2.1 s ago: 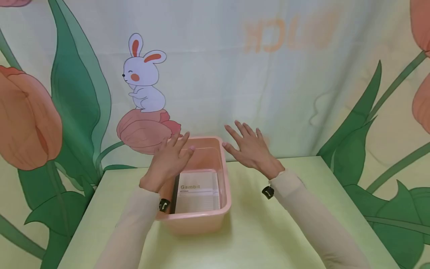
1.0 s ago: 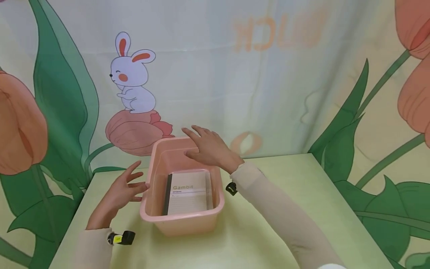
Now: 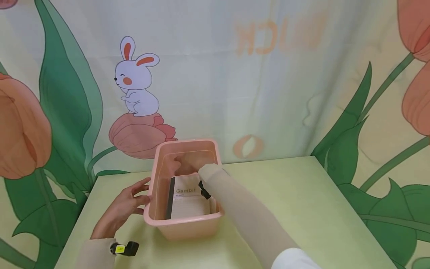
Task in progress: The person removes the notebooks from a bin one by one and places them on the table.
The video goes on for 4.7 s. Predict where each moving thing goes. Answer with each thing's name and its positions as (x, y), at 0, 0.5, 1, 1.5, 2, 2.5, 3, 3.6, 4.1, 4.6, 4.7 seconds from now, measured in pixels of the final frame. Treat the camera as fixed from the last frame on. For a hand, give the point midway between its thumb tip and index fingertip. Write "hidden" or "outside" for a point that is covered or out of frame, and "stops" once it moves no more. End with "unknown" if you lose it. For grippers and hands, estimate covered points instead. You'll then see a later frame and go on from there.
white Gambit notebook with dark spine: (191, 197) (191, 197) (188, 198) (188, 198) (186, 197) (189, 189) (193, 162) (262, 177) (254, 194) (247, 186) (247, 187)
right hand: (179, 162) (177, 176) (178, 184) (177, 180) (169, 176) (164, 163) (165, 136) (231, 151) (228, 168) (221, 162) (220, 162)

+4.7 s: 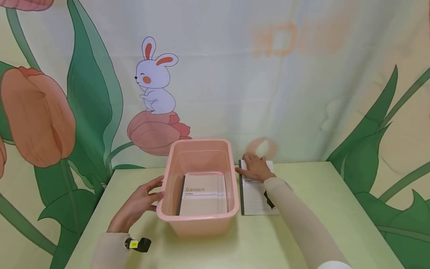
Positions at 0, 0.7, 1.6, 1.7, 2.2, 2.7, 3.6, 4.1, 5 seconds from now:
right hand: (232, 162) (238, 153) (206, 142) (202, 141) (184, 147) unknown

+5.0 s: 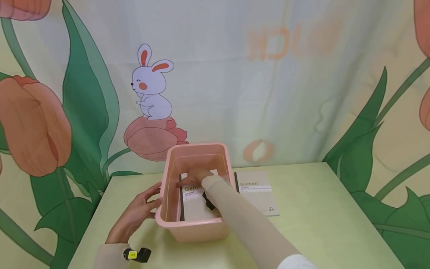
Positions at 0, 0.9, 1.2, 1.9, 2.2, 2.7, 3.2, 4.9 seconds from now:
white Gambit notebook with dark spine: (200, 197) (201, 149) (226, 137) (300, 175) (298, 183) (292, 190) stops
right hand: (181, 174) (179, 125) (202, 116) (269, 153) (267, 160) (259, 153) (254, 143) (186, 168)

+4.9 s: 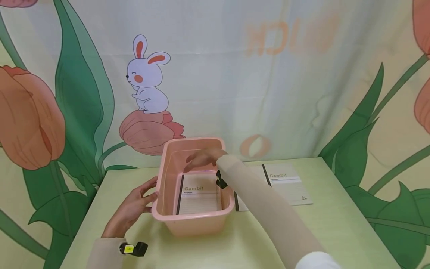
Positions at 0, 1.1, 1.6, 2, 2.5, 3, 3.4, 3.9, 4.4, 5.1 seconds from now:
white Gambit notebook with dark spine: (200, 194) hidden hidden hidden (199, 185) (195, 173) (192, 159) (209, 148) (256, 176) (268, 225)

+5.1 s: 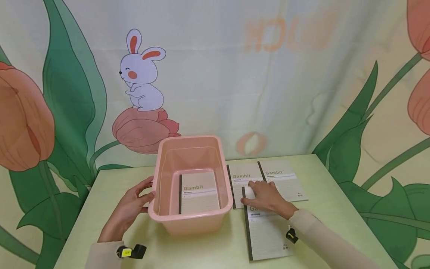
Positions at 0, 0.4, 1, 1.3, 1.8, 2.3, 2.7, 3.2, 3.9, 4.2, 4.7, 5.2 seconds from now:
white Gambit notebook with dark spine: (267, 221) (264, 227) (264, 233) (262, 238) stops
right hand: (239, 190) (233, 194) (233, 201) (234, 189) (235, 168) (223, 154) (203, 147) (186, 150) (182, 163) (185, 168) (181, 173) (180, 182)

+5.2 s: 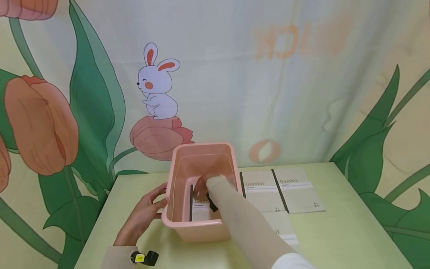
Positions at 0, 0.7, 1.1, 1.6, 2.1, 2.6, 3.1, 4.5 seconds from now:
white Gambit notebook with dark spine: (207, 203) (207, 203) (209, 196) (209, 177) (209, 163) (239, 149) (311, 179) (324, 241)
right hand: (193, 189) (190, 181) (186, 177) (184, 146) (185, 136) (213, 122) (275, 149) (279, 204)

